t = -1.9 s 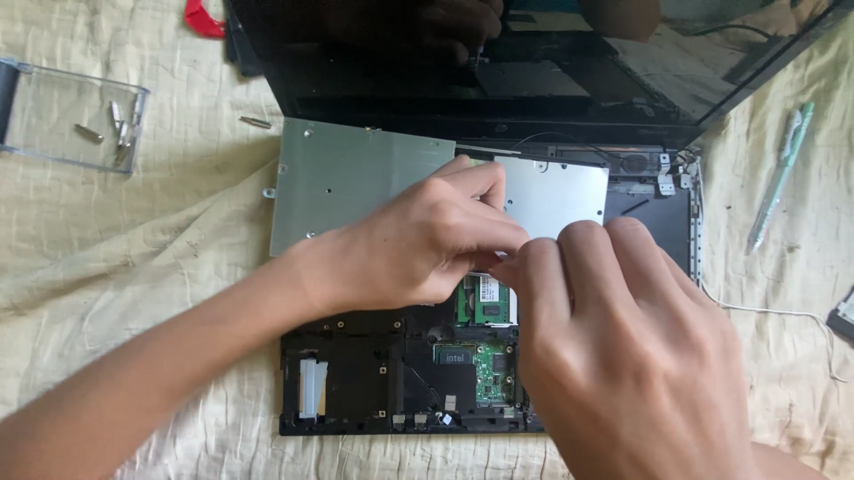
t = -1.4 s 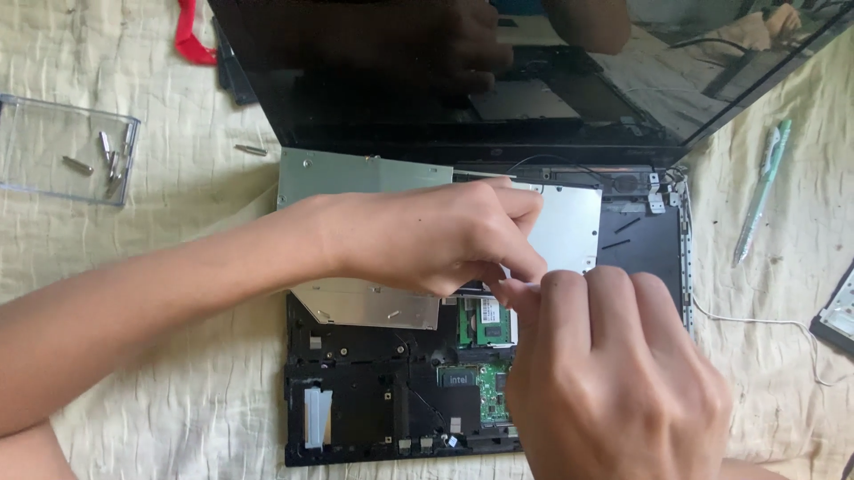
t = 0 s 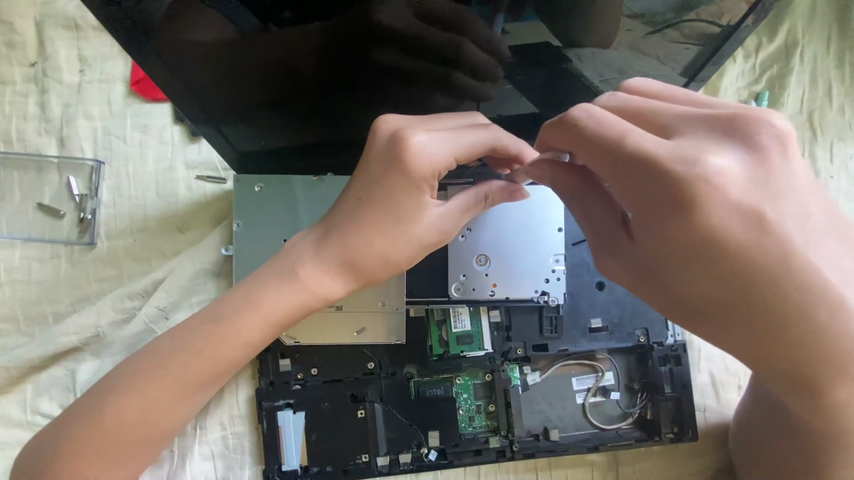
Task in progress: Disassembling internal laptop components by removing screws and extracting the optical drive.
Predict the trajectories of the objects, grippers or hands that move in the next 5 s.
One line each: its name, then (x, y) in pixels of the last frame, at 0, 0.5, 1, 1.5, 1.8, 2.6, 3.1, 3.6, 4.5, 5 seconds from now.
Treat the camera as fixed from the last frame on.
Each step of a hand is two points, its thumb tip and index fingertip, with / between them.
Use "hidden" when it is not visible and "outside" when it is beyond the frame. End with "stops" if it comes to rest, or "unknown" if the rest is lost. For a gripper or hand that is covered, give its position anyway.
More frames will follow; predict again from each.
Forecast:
white precision screwdriver: (540, 163) (538, 163) (537, 166) (530, 182) (528, 184) (514, 187) (512, 179) (559, 184) (642, 192) (603, 262)
left hand: (536, 191)/(532, 168) (533, 192)/(532, 169) (532, 194)/(531, 171) (536, 204)/(522, 184) (533, 205)/(520, 185) (507, 176)/(523, 187) (502, 174)/(469, 194) (484, 169)/(522, 184) (523, 210)/(548, 174) (592, 276)/(616, 254)
right hand: (544, 146)/(571, 174) (551, 147)/(564, 169) (546, 152)/(566, 174) (573, 157)/(551, 187) (564, 159)/(541, 188) (583, 150)/(584, 208) (604, 185)/(576, 206) (562, 177)/(557, 210) (642, 187)/(682, 218) (613, 256)/(609, 284)

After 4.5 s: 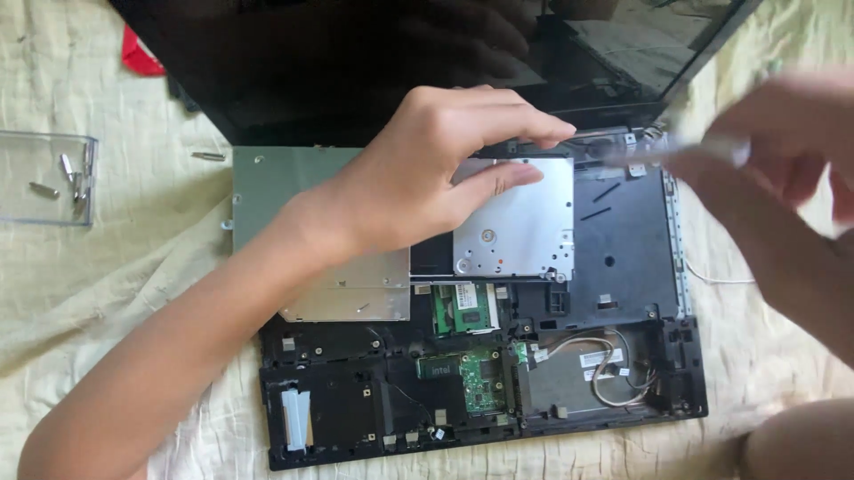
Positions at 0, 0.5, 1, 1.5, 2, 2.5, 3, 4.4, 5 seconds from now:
white precision screwdriver: (660, 155) (618, 229) (620, 229) (596, 229) hidden hidden hidden (633, 262) (626, 264)
left hand: (539, 172)/(565, 133) (610, 241)/(636, 216) (605, 241)/(627, 222) (603, 236)/(614, 228) (581, 223)/(624, 232) (585, 224)/(605, 236) (593, 247)/(612, 246) (610, 274)/(603, 265) (597, 274)/(595, 266)
right hand: (660, 149)/(702, 181) (629, 222)/(624, 251) (644, 220)/(649, 264) (632, 223)/(693, 267) (658, 228)/(682, 260) (669, 224)/(661, 293) (638, 217)/(686, 277) (611, 258)/(642, 268) (606, 266)/(624, 263)

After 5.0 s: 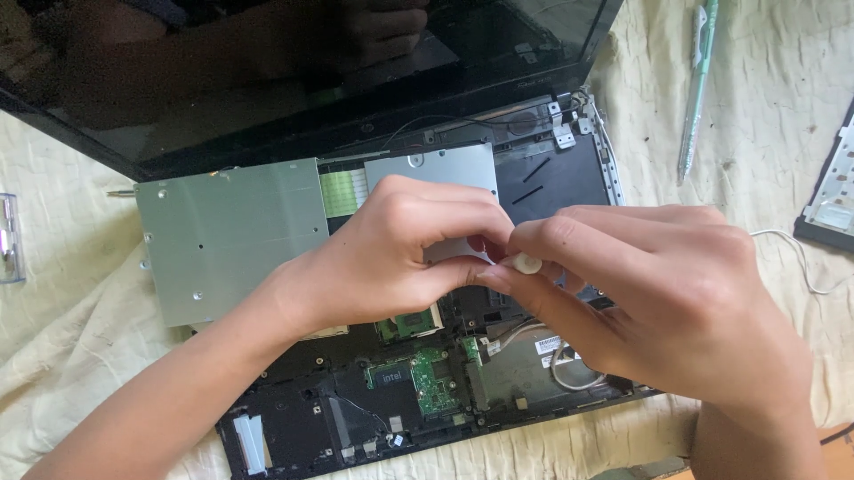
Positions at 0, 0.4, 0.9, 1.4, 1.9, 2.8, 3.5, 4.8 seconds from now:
white precision screwdriver: (523, 263) (517, 277) (491, 264) (504, 278) (507, 276) (641, 71) (666, 59) (612, 115)
left hand: (510, 272)/(502, 265) (510, 263)/(505, 271) (507, 271)/(499, 280) (494, 267)/(502, 285) (495, 266)/(506, 288) (488, 287)/(520, 196) (402, 304)/(435, 160) (77, 260)/(103, 228)
right hand: (502, 267)/(522, 261) (487, 258)/(570, 300) (527, 291)/(500, 256) (537, 249)/(557, 303) (497, 271)/(556, 335) (772, 12)/(711, 91) outside/(734, 89) (668, 74)/(621, 82)

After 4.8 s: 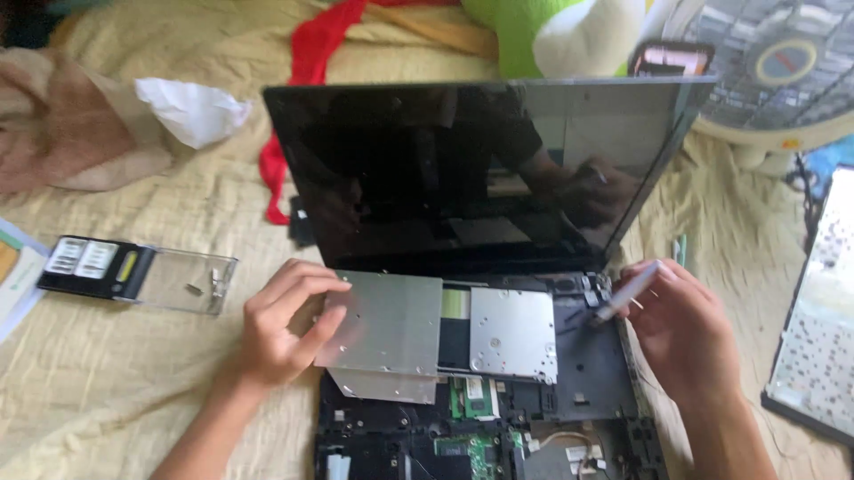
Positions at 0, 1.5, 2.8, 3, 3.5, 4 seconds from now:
white precision screwdriver: (627, 292) (646, 281) stops
silver optical drive with tray: (435, 333) (440, 332) (417, 308) (432, 305) (424, 365) (443, 382)
left hand: (339, 305)/(344, 292) (365, 312)/(319, 327) (286, 318)/(292, 307) (278, 326)/(276, 320) (300, 393)/(252, 347) (320, 396)/(303, 381)
right hand: (658, 276)/(632, 275) (521, 408)/(538, 281) (536, 339)/(559, 248) (585, 325)/(563, 273) (558, 346)/(558, 326) (565, 369)/(558, 353)

